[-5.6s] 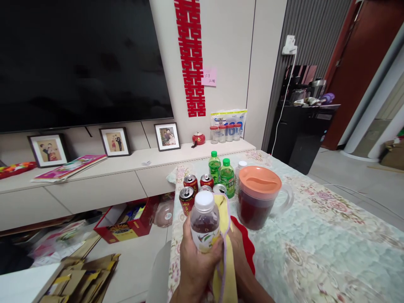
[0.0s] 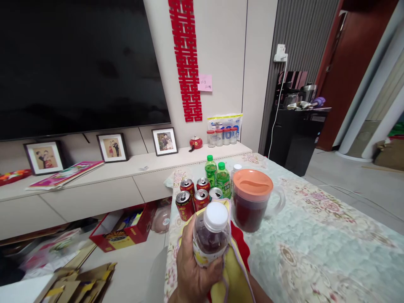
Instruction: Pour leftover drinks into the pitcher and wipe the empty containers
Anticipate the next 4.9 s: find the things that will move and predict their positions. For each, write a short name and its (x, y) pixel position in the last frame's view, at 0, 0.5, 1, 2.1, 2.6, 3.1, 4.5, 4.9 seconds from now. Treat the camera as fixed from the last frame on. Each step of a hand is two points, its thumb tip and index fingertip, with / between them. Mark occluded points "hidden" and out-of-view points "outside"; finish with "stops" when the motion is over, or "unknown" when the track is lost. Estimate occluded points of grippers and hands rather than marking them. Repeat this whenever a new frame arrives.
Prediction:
clear tea bottle with white and yellow label: (211, 237) (197, 229) (180, 211) (212, 266) (213, 271) (210, 255) (213, 268) (211, 261)
yellow cloth with purple trim: hidden hidden (209, 268) (236, 250) (236, 252) (234, 243) hidden (240, 251)
left hand: (217, 256)/(194, 217) (215, 239)/(184, 213) (200, 217)/(177, 209) (224, 280)/(214, 234) (232, 283)/(210, 241) (221, 266)/(204, 231) (208, 294)/(223, 239) (216, 267)/(214, 233)

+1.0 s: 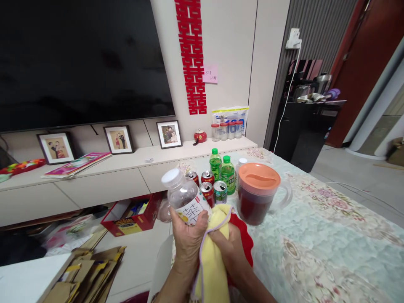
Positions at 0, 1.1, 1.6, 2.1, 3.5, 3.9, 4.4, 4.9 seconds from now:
clear tea bottle with white and yellow label: (186, 202) (217, 255) (218, 260) (215, 244) (218, 257) (216, 250) (203, 249) (206, 250)
yellow cloth with purple trim: (213, 257) (241, 241) (242, 244) (239, 235) hidden (244, 242) (233, 247) (240, 261)
left hand: (206, 208)/(183, 200) (228, 268)/(219, 225) (236, 272)/(215, 232) (226, 255)/(209, 222) (214, 281)/(228, 230) (222, 256)/(218, 224) (203, 251)/(199, 221) (205, 257)/(206, 223)
right hand: (208, 226)/(205, 225) (224, 230)/(214, 220) (214, 222)/(205, 217) (221, 202)/(217, 208) unknown

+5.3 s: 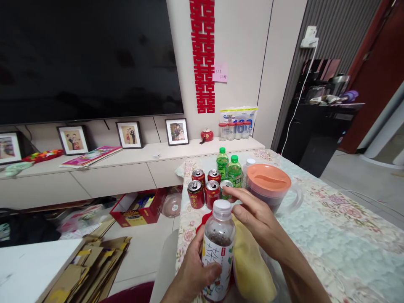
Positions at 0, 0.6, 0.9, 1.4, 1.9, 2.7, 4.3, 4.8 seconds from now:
clear tea bottle with white and yellow label: (218, 252) (220, 254) (219, 252) (219, 251) (218, 251) (216, 249) (215, 219) (217, 222)
yellow cloth with purple trim: (251, 263) (251, 263) (251, 263) (251, 263) (251, 263) (251, 263) (228, 239) (229, 238)
left hand: (222, 267)/(222, 226) (228, 267)/(224, 236) (229, 268)/(223, 235) (227, 266)/(222, 234) (226, 264)/(222, 231) (217, 257)/(217, 221) (227, 229)/(203, 205) (229, 236)/(205, 206)
right hand: (230, 205)/(220, 191) (220, 217)/(208, 208) (219, 218)/(212, 203) (223, 209)/(211, 188) (224, 208)/(212, 186) (238, 209)/(231, 189) (233, 218)/(210, 218) unknown

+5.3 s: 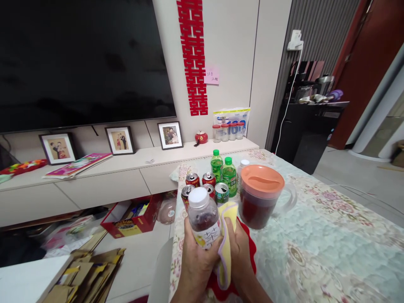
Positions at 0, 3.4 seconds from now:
clear tea bottle with white and yellow label: (204, 221) (197, 229)
yellow cloth with purple trim: (226, 244) (287, 280)
left hand: (221, 232)/(197, 212) (203, 243)/(195, 215)
right hand: (226, 216)/(216, 219) (302, 260)/(291, 257)

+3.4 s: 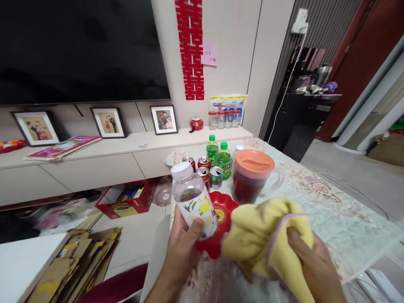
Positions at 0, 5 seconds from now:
clear tea bottle with white and yellow label: (194, 203) (287, 154)
clear plastic bottle with white label: (237, 157) (234, 231)
white bottle cap: (239, 148) (261, 224)
left hand: (200, 212)/(191, 192) (221, 230)/(221, 211)
right hand: (282, 224)/(274, 224) (258, 233)/(252, 215)

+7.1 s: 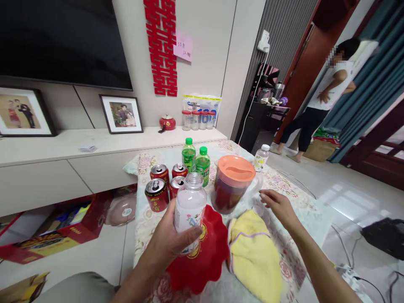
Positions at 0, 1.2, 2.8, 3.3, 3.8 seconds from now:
clear pitcher with orange lid: (232, 184) (231, 185) hidden hidden (226, 200)
left hand: (202, 221)/(190, 201) (196, 227)/(190, 204) (198, 232)/(193, 206) (200, 235)/(192, 210) (200, 236)/(192, 211)
right hand: (259, 192)/(258, 193) (256, 174)/(265, 188) unknown

